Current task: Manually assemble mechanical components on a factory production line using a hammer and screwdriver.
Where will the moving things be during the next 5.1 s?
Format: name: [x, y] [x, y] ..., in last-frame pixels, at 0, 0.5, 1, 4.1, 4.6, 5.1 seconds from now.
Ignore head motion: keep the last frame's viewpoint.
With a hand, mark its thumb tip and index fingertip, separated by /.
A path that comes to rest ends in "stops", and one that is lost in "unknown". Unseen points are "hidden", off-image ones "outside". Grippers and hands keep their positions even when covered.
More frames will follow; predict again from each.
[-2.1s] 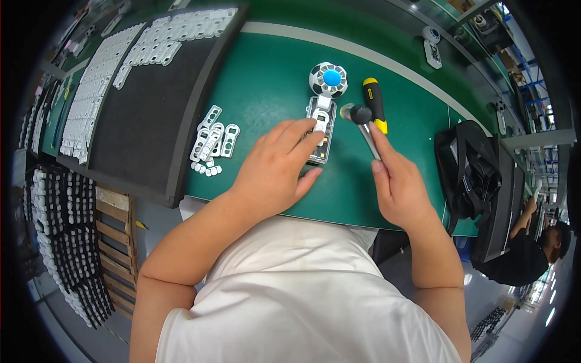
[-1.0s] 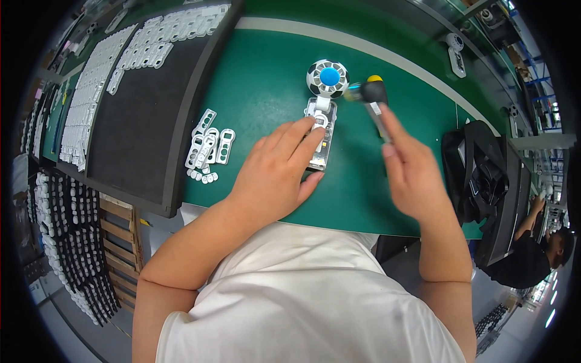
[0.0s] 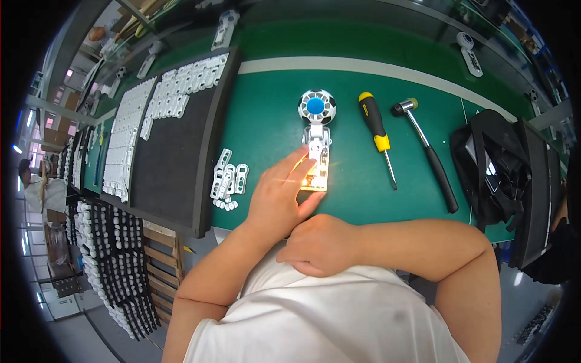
soccer-pattern handheld fan: [316, 134] [309, 138] [315, 56] [497, 30] stops
left hand: [317, 196]/[312, 161] [315, 197]/[306, 157] [319, 79]/[300, 40] unknown
right hand: [293, 264]/[282, 263] [293, 266]/[282, 265] [287, 256]/[278, 254] [292, 250]/[283, 247] [299, 255]/[290, 253] [295, 244]/[285, 242]

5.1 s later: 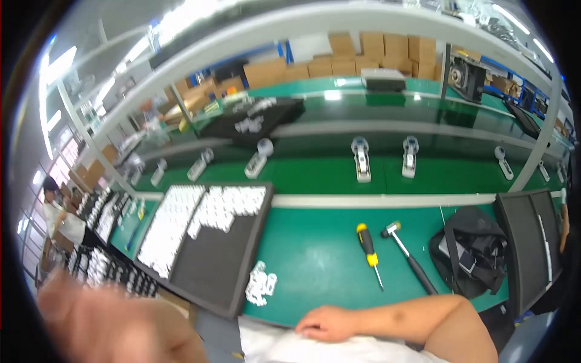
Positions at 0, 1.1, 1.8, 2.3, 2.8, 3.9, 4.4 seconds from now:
white handheld fan with blue hub: [259, 159] [303, 271] [309, 271] stops
white plastic button plate: hidden hidden [224, 219] [272, 257] [313, 287] [323, 268] [312, 278]
left hand: [113, 322]/[71, 250] [299, 293]/[292, 264] [234, 227]/[229, 223] [262, 261]/[260, 258] [306, 292]/[307, 288] [319, 298]/[310, 273] [320, 298]/[303, 262]
right hand: [304, 331]/[297, 331] [308, 319]/[301, 316] [309, 307]/[303, 293] [311, 303]/[308, 290] [315, 299]/[311, 280] [325, 283]/[326, 265] [318, 293]/[315, 276]

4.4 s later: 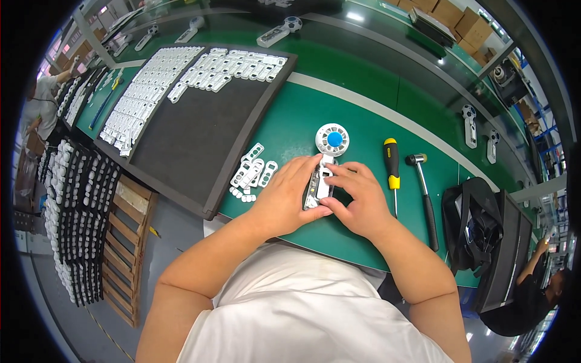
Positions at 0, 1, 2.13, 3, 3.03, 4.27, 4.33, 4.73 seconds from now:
small mallet with black grip: [426, 196] [427, 195] [349, 211] [356, 199] [357, 199] [424, 193] [430, 194] [428, 187]
left hand: [326, 211]/[320, 157] [314, 216]/[327, 196] [315, 214]/[326, 195] [323, 217]/[329, 185] [323, 217]/[329, 185] [319, 216]/[323, 188] stops
right hand: [325, 203]/[328, 180] [421, 202]/[432, 188] [360, 219]/[358, 186] [361, 206]/[356, 179] [359, 205]/[355, 178] [422, 201]/[425, 180] [428, 199]/[432, 180] [397, 173]/[406, 150]

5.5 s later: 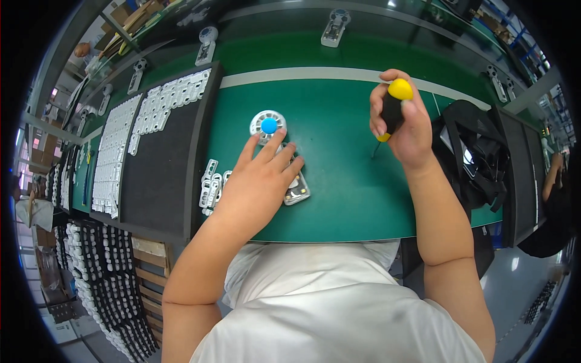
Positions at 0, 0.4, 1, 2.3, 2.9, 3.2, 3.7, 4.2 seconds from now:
yellow and black screwdriver: [386, 132] [389, 131] [373, 143] [294, 247] [290, 245] [290, 243] [322, 249] [367, 146]
white handheld fan with blue hub: [281, 156] [297, 179] [305, 181] [311, 194] [310, 194] [309, 195] [312, 193] [304, 181]
white plastic button plate: [290, 176] [317, 175] [324, 169] [329, 182] stops
left hand: [281, 181]/[295, 157] [294, 208]/[300, 176] [299, 212]/[288, 174] [291, 226]/[295, 201] [289, 225]/[296, 200] [290, 224]/[296, 201] [300, 226]/[297, 199] [286, 198]/[285, 169]
right hand: [400, 97]/[378, 79] [416, 91]/[386, 86] [429, 110]/[388, 109] [257, 302]/[274, 268] [248, 295]/[263, 264] [248, 294]/[262, 263] [268, 306]/[287, 274] [340, 137]/[349, 105]

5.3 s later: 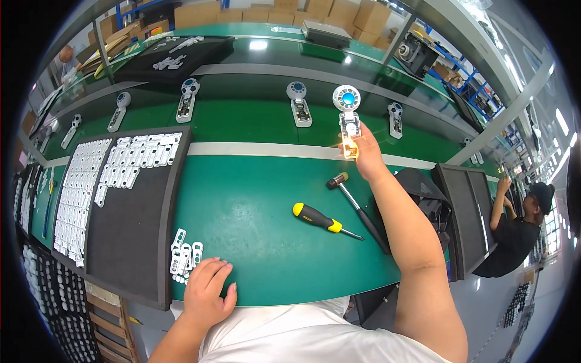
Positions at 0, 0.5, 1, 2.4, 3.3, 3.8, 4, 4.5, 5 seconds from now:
white handheld fan with blue hub: [349, 122] [349, 122] [349, 119] [367, 147] stops
white handheld fan with blue hub: [299, 103] [299, 103] [299, 103] [345, 113] [254, 241] [255, 235] stops
white plastic button plate: [350, 134] [351, 134] [352, 132] [371, 154] stops
white plastic button plate: hidden hidden hidden hidden hidden hidden hidden [133, 238] [151, 241]
bunch of white plastic plates: [132, 156] [132, 156] [132, 156] [132, 156] [131, 156] [129, 172] [127, 196] [128, 215] [127, 218]
left hand: [229, 287]/[228, 268] [231, 287]/[230, 269] [230, 288]/[230, 270] [234, 287]/[233, 274] [148, 152]/[130, 136] [148, 167]/[129, 153] [147, 189]/[128, 171] [128, 218]/[118, 205] [153, 250]/[150, 253]
right hand: [352, 135]/[348, 119] [355, 135]/[351, 118] [358, 134]/[352, 118] [355, 128]/[357, 115] [255, 267]/[258, 223] [252, 270]/[255, 229] [254, 268]/[257, 228] [257, 265]/[259, 231] [258, 258]/[257, 231]

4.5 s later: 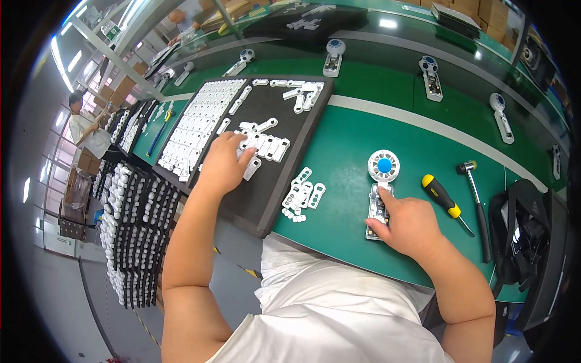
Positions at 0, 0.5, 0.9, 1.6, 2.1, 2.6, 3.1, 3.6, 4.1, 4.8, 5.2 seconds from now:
small mallet with black grip: [478, 205] [478, 205] [478, 205] [478, 205] [478, 205] [478, 205] [478, 205] [479, 204] [466, 215] [433, 235] [420, 228]
white plastic button plate: [251, 168] [272, 172] [367, 215] [402, 218] [404, 208] [383, 207] stops
left hand: [252, 148]/[245, 135] [271, 180]/[267, 183] [354, 215]/[360, 219] [381, 242]/[383, 200] [381, 241]/[383, 199] [383, 241]/[382, 182] [371, 252]/[383, 212] [370, 248]/[385, 222] stops
right hand: [369, 225]/[383, 193] [374, 218]/[382, 191] [369, 236]/[376, 213] [405, 236]/[407, 215] [405, 228]/[410, 207] [386, 228]/[389, 207] [387, 228]/[388, 208] [470, 212]/[478, 200] [463, 218]/[463, 202] [428, 240]/[427, 203] [419, 234]/[415, 202]

